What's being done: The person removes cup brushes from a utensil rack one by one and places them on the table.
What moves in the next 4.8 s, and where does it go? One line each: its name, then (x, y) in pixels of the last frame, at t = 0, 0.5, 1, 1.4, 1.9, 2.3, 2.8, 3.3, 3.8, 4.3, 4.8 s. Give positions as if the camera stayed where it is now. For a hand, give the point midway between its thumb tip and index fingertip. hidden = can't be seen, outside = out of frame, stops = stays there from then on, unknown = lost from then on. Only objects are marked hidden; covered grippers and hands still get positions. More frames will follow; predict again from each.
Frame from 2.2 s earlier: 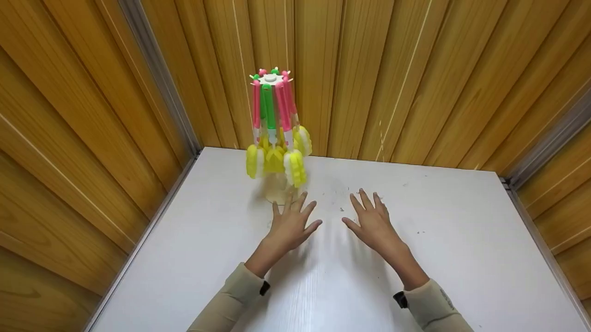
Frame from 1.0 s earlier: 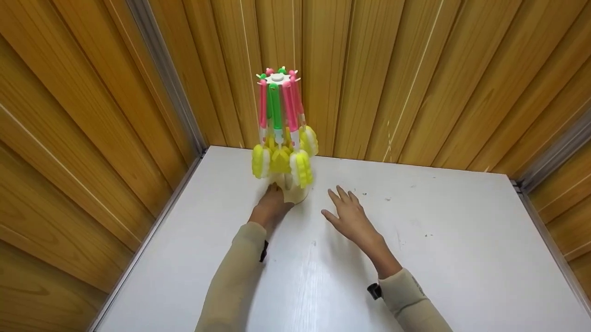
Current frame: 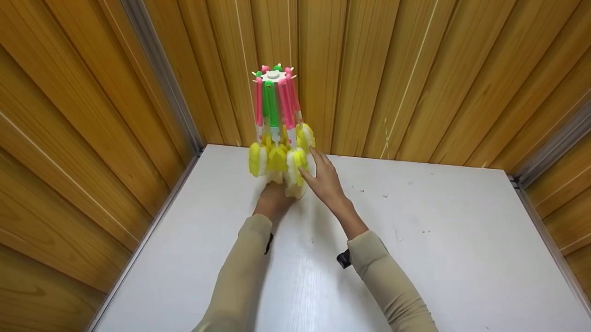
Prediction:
pink-handled yellow sponge cup brush: (292, 135) (292, 135) (292, 135) (292, 135) (290, 135) (291, 136) (291, 137) (290, 139) (290, 139) (294, 140) (297, 147)
right hand: (310, 160) (305, 152) (299, 147) (297, 144) (294, 137) (295, 139) (295, 140) (294, 142) (293, 142) (298, 144) (302, 150)

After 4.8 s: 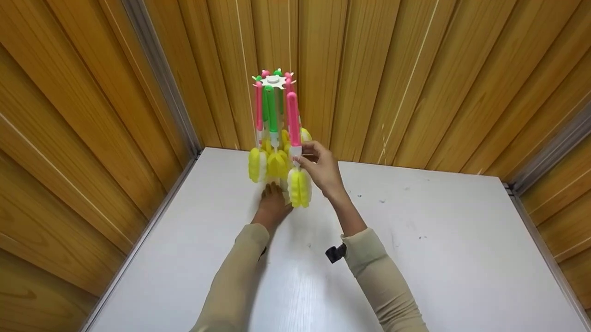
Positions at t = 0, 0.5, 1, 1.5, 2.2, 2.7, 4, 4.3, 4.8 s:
pink-handled yellow sponge cup brush: (295, 151) (308, 163) (315, 179) (327, 189) (341, 196) (346, 196) (362, 190) (363, 194) (362, 198)
right hand: (301, 155) (312, 166) (319, 181) (331, 190) (345, 198) (351, 199) (369, 188) (369, 192) (369, 196)

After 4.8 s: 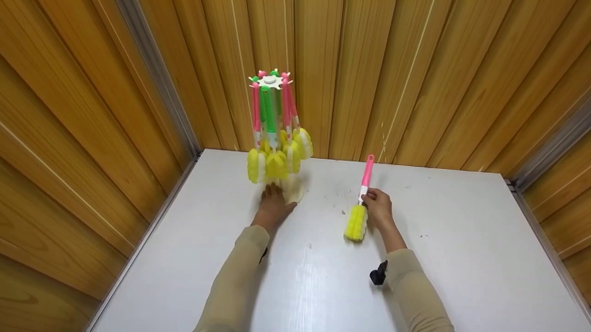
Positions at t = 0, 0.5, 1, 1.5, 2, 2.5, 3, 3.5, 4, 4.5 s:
right hand: (369, 195) (367, 197) (366, 198) (366, 199) (366, 200) (365, 200) (366, 199) (368, 192) (339, 165) (309, 146)

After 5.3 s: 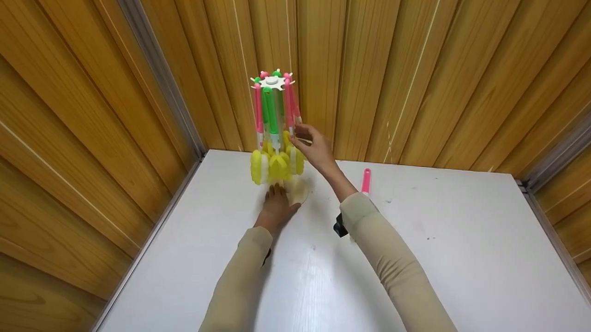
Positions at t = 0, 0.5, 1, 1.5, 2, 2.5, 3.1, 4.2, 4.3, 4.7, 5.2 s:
pink-handled yellow sponge cup brush: (292, 132) (291, 134) (292, 135) (294, 137) (294, 140) (296, 141) (302, 136) (302, 138) (302, 138) (304, 138) (310, 134)
right hand: (297, 135) (295, 138) (294, 141) (296, 143) (297, 146) (298, 148) (305, 141) (305, 143) (306, 143) (306, 143) (313, 140)

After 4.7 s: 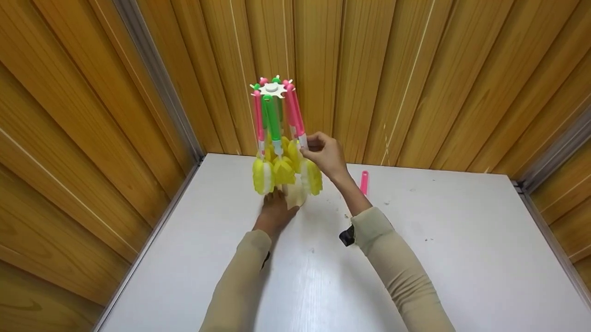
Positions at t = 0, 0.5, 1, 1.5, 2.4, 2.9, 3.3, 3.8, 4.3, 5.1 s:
pink-handled yellow sponge cup brush: (303, 142) (309, 139) (317, 137) (329, 141) (347, 148) (361, 158) (370, 170) (387, 182) (388, 195) (387, 202)
right hand: (306, 149) (313, 146) (322, 144) (334, 147) (352, 155) (366, 165) (375, 173) (393, 184) (395, 196) (394, 201)

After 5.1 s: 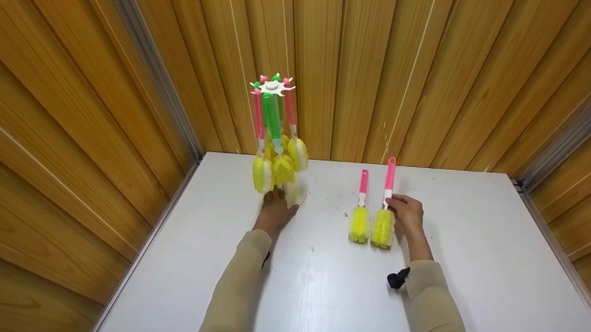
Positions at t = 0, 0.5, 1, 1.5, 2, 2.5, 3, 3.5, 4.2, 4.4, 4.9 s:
pink-handled yellow sponge cup brush: (387, 200) (383, 201) (384, 201) (380, 205) (382, 209) (378, 206) stops
right hand: (394, 200) (390, 200) (390, 200) (388, 202) (390, 206) (385, 204) (383, 204) (384, 204) (385, 201) (385, 197) (370, 183)

